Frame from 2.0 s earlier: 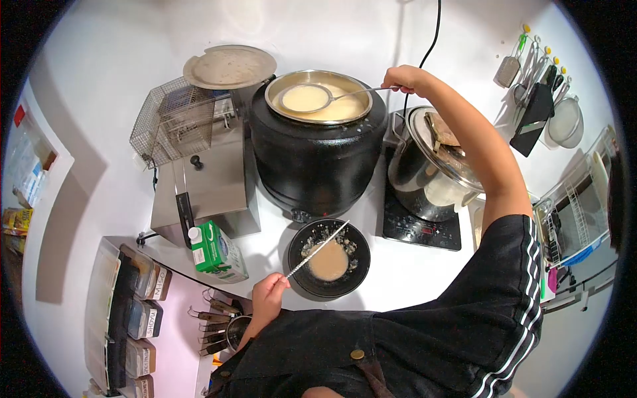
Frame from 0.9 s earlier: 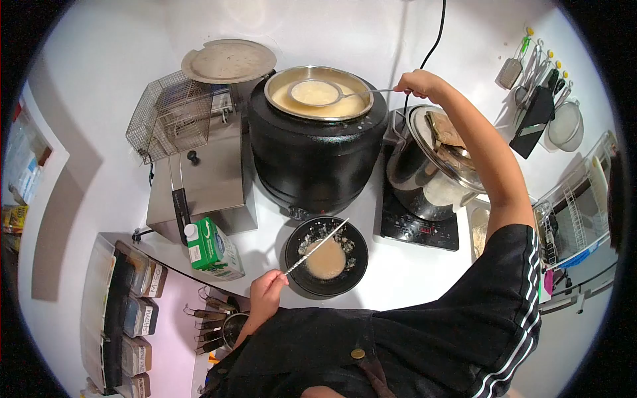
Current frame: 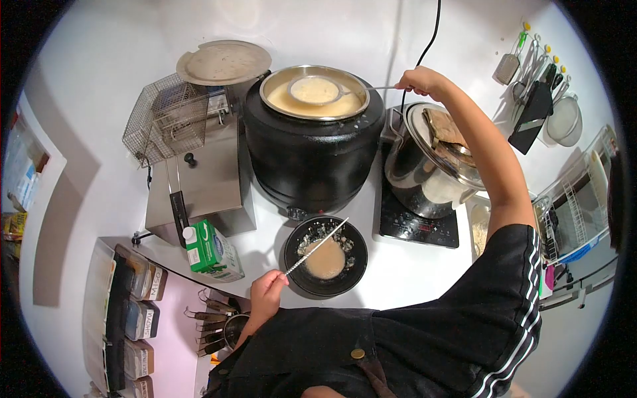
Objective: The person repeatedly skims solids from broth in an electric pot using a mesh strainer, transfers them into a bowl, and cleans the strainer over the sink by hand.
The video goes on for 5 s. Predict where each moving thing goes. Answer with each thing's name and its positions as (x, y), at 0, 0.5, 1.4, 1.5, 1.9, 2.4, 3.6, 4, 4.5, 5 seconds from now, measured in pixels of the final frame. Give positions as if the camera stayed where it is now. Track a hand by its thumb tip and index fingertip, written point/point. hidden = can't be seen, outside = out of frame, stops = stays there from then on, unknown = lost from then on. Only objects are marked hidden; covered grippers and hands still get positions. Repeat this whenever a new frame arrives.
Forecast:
long-handled round mesh strainer: (317, 91) (318, 95) (320, 89) (323, 83) (323, 88) (329, 53) (344, 82) (343, 73) (382, 245) (525, 236)
thin twisted metal rod: (317, 247) (316, 247) (316, 247) (318, 248) (316, 249) (315, 250) (309, 296) (293, 287) (354, 287) (497, 252)
left hand: (282, 277)/(284, 283) (282, 277)/(284, 284) (282, 278)/(284, 284) (282, 278)/(285, 285) (282, 279)/(285, 285) (282, 280)/(283, 287) (288, 335)/(293, 341) (279, 318)/(279, 318) (344, 309)/(343, 305) (489, 264)/(485, 266)
right hand: (396, 86)/(408, 90) (399, 85)/(411, 89) (403, 81)/(416, 85) (403, 79)/(416, 84) (406, 80)/(419, 84) (412, 81)/(424, 87) (421, 99)/(433, 106) (429, 123)/(432, 134) (429, 282)/(429, 290) (521, 278)/(520, 281)

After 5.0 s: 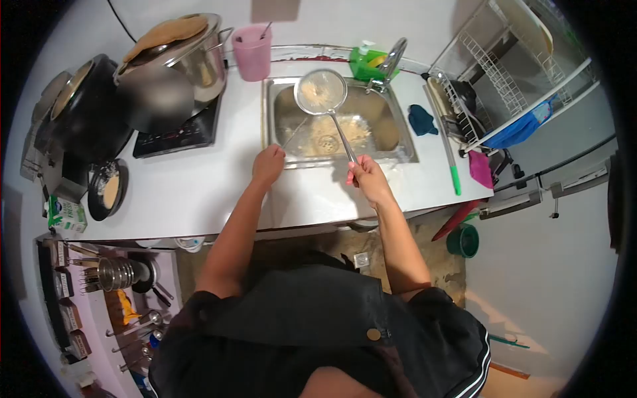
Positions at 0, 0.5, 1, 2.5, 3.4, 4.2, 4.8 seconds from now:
long-handled round mesh strainer: (321, 94) (357, 118) (358, 118) (350, 118) (350, 122) (351, 98) (179, 57)
thin twisted metal rod: (295, 131) (327, 128) (330, 126) (334, 133) (333, 132) (313, 111) (144, 153)
left hand: (278, 150)/(280, 155) (316, 134)/(315, 136) (320, 133)/(318, 135) (316, 142)/(314, 141) (316, 142)/(313, 141) (305, 127)/(303, 129) (144, 188)/(148, 189)
right hand: (350, 162)/(351, 167) (387, 164)/(388, 160) (381, 156)/(389, 155) (387, 150)/(379, 137) (387, 151)/(380, 139) (382, 155)/(374, 145) (223, 166)/(222, 136)

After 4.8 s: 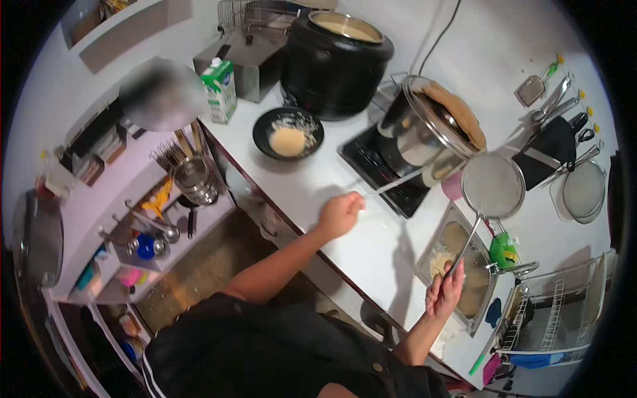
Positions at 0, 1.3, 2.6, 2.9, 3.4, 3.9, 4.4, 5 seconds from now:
long-handled round mesh strainer: (493, 187) (345, 5) (337, 28) (359, 38) (368, 40) (365, 36) (348, 26) (345, 26)
thin twisted metal rod: (390, 185) (278, 106) (281, 109) stops
left hand: (360, 203)/(359, 206) (243, 112)/(243, 119) stops
right hand: (450, 278)/(459, 258) (358, 3)/(359, 4) (342, 23)/(347, 23) (364, 27)/(371, 32) (391, 41)/(392, 43) (398, 38)/(398, 40) (403, 41)/(401, 44) (405, 42)/(402, 45)

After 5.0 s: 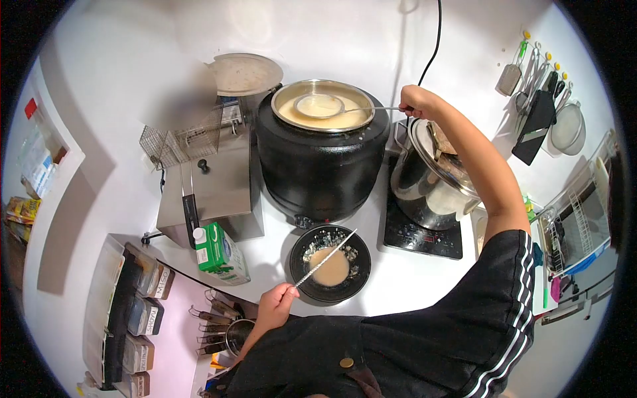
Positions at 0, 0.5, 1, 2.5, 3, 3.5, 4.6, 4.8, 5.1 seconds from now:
long-handled round mesh strainer: (322, 105) (325, 105) (327, 100) (339, 97) (349, 94) (350, 101) (344, 86) (360, 102) (511, 203)
thin twisted metal rod: (325, 259) (325, 259) (326, 258) (326, 263) (331, 265) (344, 269) (313, 272) (322, 270) (416, 287)
left hand: (293, 289)/(296, 294) (294, 289)/(296, 294) (293, 288)/(296, 293) (294, 292)/(297, 296) (300, 296)/(301, 300) (314, 301)/(315, 304) (306, 300)/(311, 302) (315, 296)/(320, 298) (398, 320)/(403, 319)
right hand: (404, 102)/(404, 108) (407, 103)/(408, 109) (410, 103)/(411, 109) (421, 104)/(424, 111) (432, 111)/(437, 117) (434, 107)/(441, 113) (405, 130)/(404, 138) (404, 149)/(402, 158) (512, 246)/(505, 252)

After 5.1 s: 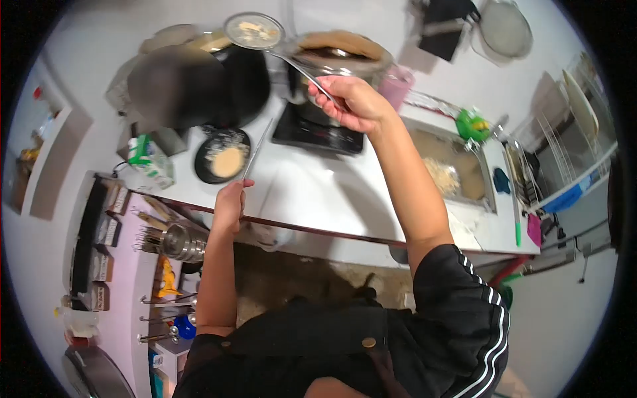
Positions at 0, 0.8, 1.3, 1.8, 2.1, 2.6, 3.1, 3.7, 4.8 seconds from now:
long-handled round mesh strainer: (256, 31) (483, 150) (481, 154) (477, 155) (485, 151) (467, 159) (450, 174) (282, 3) (200, 39)
thin twisted metal rod: (258, 149) (447, 169) (443, 174) (445, 171) (445, 173) (444, 170) (411, 155) (216, 159) (210, 136)
left hand: (242, 181)/(253, 185) (431, 176)/(430, 176) (430, 179)/(428, 177) (430, 179)/(429, 176) (429, 178)/(430, 175) (429, 175)/(428, 174) (401, 172)/(399, 174) (206, 190)/(211, 191) (188, 158)/(192, 163)
right hand: (323, 79)/(315, 86) (495, 191)/(492, 181) (493, 193)/(492, 184) (489, 193)/(487, 185) (494, 194)/(492, 186) (484, 198)/(484, 189) (470, 208)/(466, 194) (334, 77)/(336, 60) (208, 29)/(211, 27)

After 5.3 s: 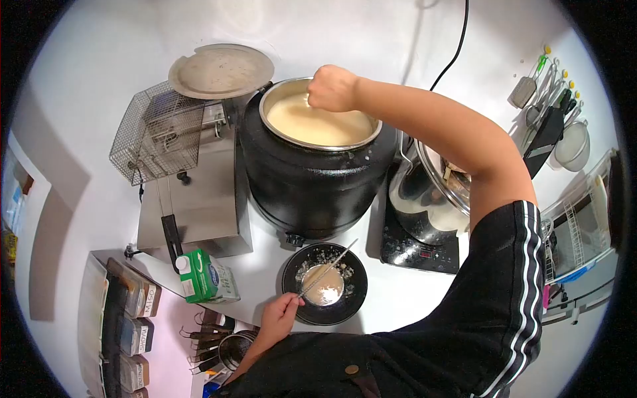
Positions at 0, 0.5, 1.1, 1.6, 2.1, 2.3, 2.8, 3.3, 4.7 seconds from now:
long-handled round mesh strainer: (310, 105) (344, 113) (332, 130) (345, 121) (340, 120) (319, 121) (299, 118) (300, 115) (320, 120)
right hand: (324, 99)/(329, 98) (352, 105)/(354, 100) (334, 112)/(340, 124) (371, 107)/(374, 112) (389, 111)/(388, 115) (390, 111)/(389, 115) (391, 114)/(390, 118) (390, 115)/(391, 119) (417, 119)/(416, 124)

